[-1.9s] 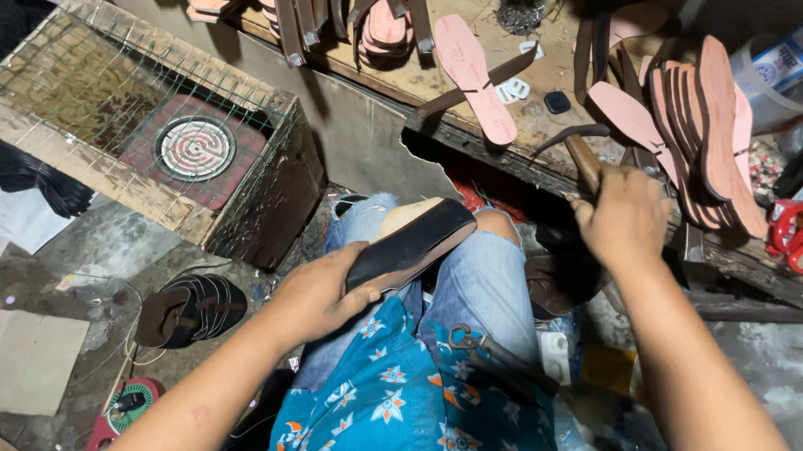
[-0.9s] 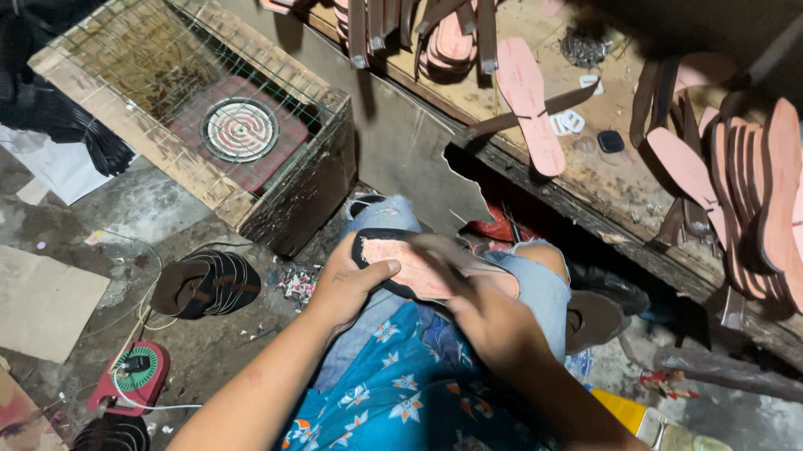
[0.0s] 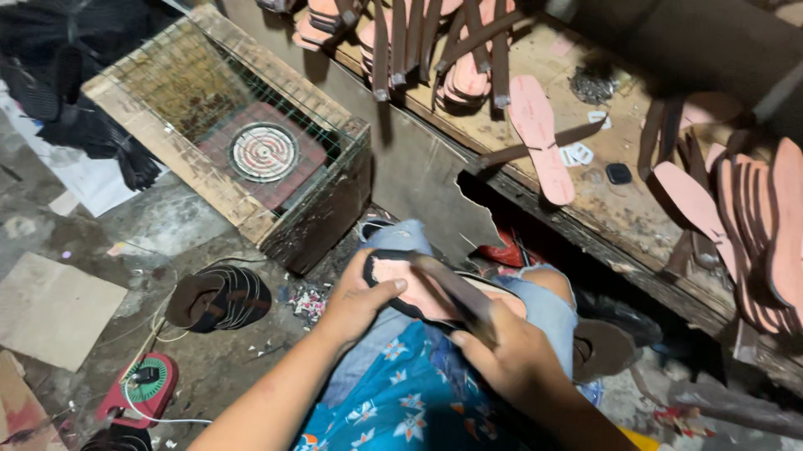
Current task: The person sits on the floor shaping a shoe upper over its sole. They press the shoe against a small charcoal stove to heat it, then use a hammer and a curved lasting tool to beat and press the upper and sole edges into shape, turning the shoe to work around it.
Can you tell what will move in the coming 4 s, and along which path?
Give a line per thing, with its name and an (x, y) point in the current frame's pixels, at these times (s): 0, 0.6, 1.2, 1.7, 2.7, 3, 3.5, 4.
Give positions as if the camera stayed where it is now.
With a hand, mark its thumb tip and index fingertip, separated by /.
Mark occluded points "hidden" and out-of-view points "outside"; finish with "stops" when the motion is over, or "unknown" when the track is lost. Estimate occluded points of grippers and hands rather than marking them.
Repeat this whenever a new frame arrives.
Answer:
black shoe on a last with pink insole: (433, 289) (432, 291) (456, 315) (465, 328) (464, 346) (468, 341) (464, 348) (461, 353)
cobbler's hammer with wooden handle: (462, 304) (627, 378) (643, 223) (637, 326) (568, 352) (590, 336) (566, 341) (548, 349)
metal pincers with grey handles: hidden (569, 355) (616, 228) (635, 226) stops
left hand: (401, 281)/(394, 251) (432, 275)/(444, 227) (485, 282)/(502, 260) (496, 303)/(516, 285) (515, 339)/(535, 332) (518, 340)/(542, 331) (515, 341)/(538, 332) (514, 342)/(534, 320)
right hand: (467, 343)/(480, 323) (587, 381)/(600, 367) (620, 245)/(647, 243) (612, 306)/(619, 292) (527, 349)/(549, 354) (541, 349)/(558, 346) (534, 353)/(553, 356) (531, 334)/(549, 339)

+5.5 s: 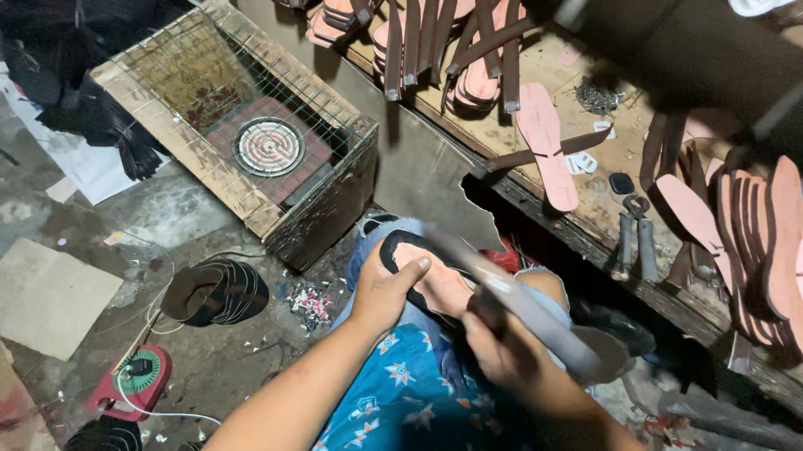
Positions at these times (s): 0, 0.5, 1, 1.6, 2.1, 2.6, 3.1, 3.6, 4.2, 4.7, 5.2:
black shoe on a last with pink insole: (437, 281) (444, 280) (434, 276) (436, 279) (413, 258) (416, 260) (427, 272) (426, 283) (419, 247) (393, 250) (404, 250)
cobbler's hammer with wooden handle: (496, 301) (468, 342) (439, 283) (451, 273) (565, 279) (557, 339) (510, 311) (518, 313) (510, 306) (530, 296) (505, 264)
left hand: (422, 261)/(418, 245) (430, 257)/(418, 246) (423, 259)/(415, 240) (433, 262)/(423, 235) (432, 273)/(436, 232) (424, 275)/(439, 231) (452, 310)/(459, 255) (452, 317)/(455, 270) (434, 276)/(440, 229) (401, 245)/(403, 218) (418, 256)/(419, 226)
right hand: (459, 314)/(472, 284) (448, 320)/(458, 300) (450, 320)/(461, 303) (466, 315)/(478, 298) (553, 321)/(564, 270) (516, 331)/(522, 312) (491, 296)/(489, 288) (468, 312)/(488, 304) (462, 293)/(479, 287) (520, 306)/(515, 285) (488, 287)/(488, 270)

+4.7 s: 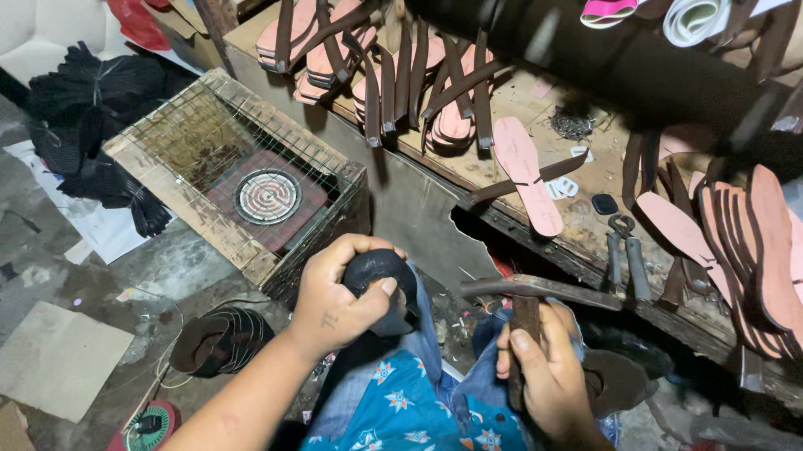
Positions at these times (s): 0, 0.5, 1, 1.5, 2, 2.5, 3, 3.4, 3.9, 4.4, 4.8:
black shoe on a last with pink insole: (381, 288) (392, 288) (451, 295) (453, 319) (468, 331) (470, 325) (473, 324) (441, 314) (421, 347) (430, 314) (450, 352)
cobbler's hammer with wooden handle: (526, 323) (493, 293) (599, 306) (587, 371) (598, 383) (568, 381) (551, 301) (609, 232) (604, 228) (628, 248) (628, 248)
left hand: (388, 283)/(389, 256) (406, 292)/(404, 263) (477, 325)/(485, 279) (500, 352)/(519, 317) (483, 320)/(479, 289) (462, 332)/(443, 311) (466, 332)/(447, 311) (412, 289)/(427, 295) (409, 329)/(428, 331) (355, 255)/(388, 239) (465, 329)/(459, 267)
right hand: (518, 335)/(511, 313) (480, 318)/(480, 301) (587, 334)/(593, 301) (573, 397)/(580, 373) (588, 398)/(590, 366) (555, 393)/(570, 374) (544, 316)/(556, 283) (604, 258)/(612, 232) (582, 241)/(589, 219) (491, 374)/(494, 346) (483, 355)/(490, 312)

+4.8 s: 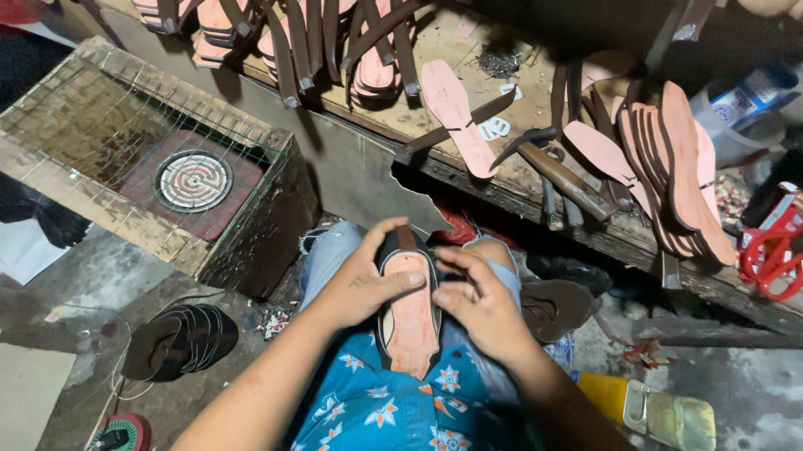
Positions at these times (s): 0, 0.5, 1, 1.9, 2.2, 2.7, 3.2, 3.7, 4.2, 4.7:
black shoe on a last with pink insole: (409, 304) (429, 312) (440, 318) (437, 315) (449, 322) (429, 312) (428, 263) (207, 231) (142, 285) (178, 206)
left hand: (419, 280)/(406, 221) (435, 303)/(440, 235) (452, 306)/(463, 245) (445, 303)/(460, 243) (455, 321)/(468, 252) (420, 296)/(428, 239) (387, 282)/(398, 258) (271, 285)/(242, 263) (189, 302)/(117, 307) (187, 235)/(153, 228)
right hand: (441, 301)/(443, 260) (462, 291)/(454, 263) (472, 284)/(466, 271) (472, 301)/(474, 273) (498, 280)/(492, 255) (445, 322)/(440, 280) (454, 262)/(450, 225) (474, 238)/(478, 213) (522, 246)/(530, 236) (525, 261)/(538, 248)

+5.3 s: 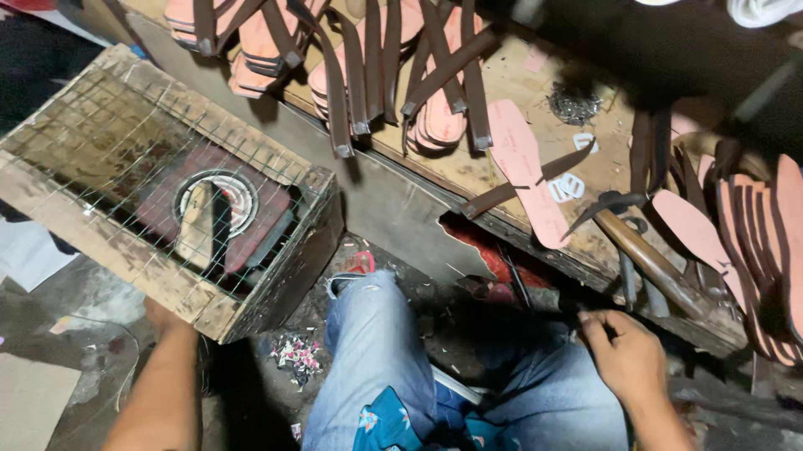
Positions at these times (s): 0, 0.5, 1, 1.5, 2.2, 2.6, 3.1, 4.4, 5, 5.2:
black shoe on a last with pink insole: (202, 232) (201, 231) (162, 332) (94, 403) (338, 306) (386, 336) (398, 364) (417, 369) (430, 395) (436, 409)
cobbler's hammer with wooden handle: (641, 253) (638, 251) (624, 258) (634, 288) stops
metal pincers with grey handles: (640, 278) (640, 278) (640, 278) (634, 250) (603, 323) (461, 377) (453, 440) (492, 444) outside outside
left hand: (180, 243)/(167, 259) (188, 252)/(162, 262) (211, 328)/(171, 314) (55, 382)/(53, 355) (283, 255)/(329, 245) (385, 372)/(351, 247) (410, 421)/(400, 295) (420, 426)/(435, 300) outside/(461, 336) outside/(473, 347)
right hand: (587, 319)/(589, 320) (643, 297)/(684, 281) (599, 284)/(634, 267) (622, 253)/(642, 239) (579, 309)/(575, 264) (439, 381)/(425, 321) outside/(412, 425) outside/(458, 446) outside outside

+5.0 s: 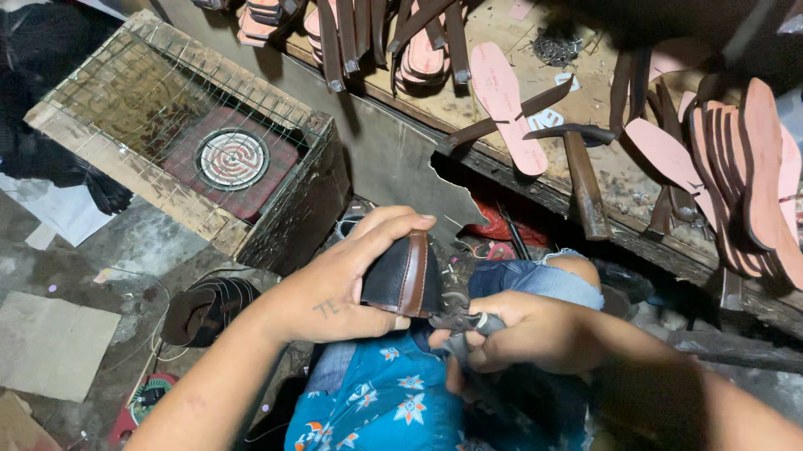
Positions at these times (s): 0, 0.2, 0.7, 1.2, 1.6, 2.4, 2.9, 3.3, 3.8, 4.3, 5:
black shoe on a last with pink insole: (403, 276) (407, 285) (413, 303) (421, 315) (412, 296) (401, 266) (422, 265) (435, 247) (449, 251) (413, 261) (440, 286)
metal pincers with grey handles: (464, 327) (472, 338) (477, 365) (477, 370) (471, 345) (464, 314) (478, 316) (495, 286) (507, 241) (509, 307) (504, 336)
left hand: (398, 328)/(428, 223) (402, 335)/(438, 230) (409, 348)/(446, 250) (421, 356)/(454, 264) (417, 335)/(419, 241) (414, 302)/(399, 209) (433, 295)/(406, 207) (442, 277)/(425, 187) (448, 291)/(462, 197) (430, 289)/(397, 204) (455, 308)/(431, 234)
right hand: (473, 360)/(439, 350) (477, 370)/(454, 365) (494, 405)/(466, 396) (488, 419)/(471, 413) (470, 398)/(456, 384) (455, 350)/(441, 334) (480, 345)/(482, 317) (464, 284)/(480, 259) (485, 278)/(484, 237) (486, 347)/(471, 287) (522, 389)/(481, 354)

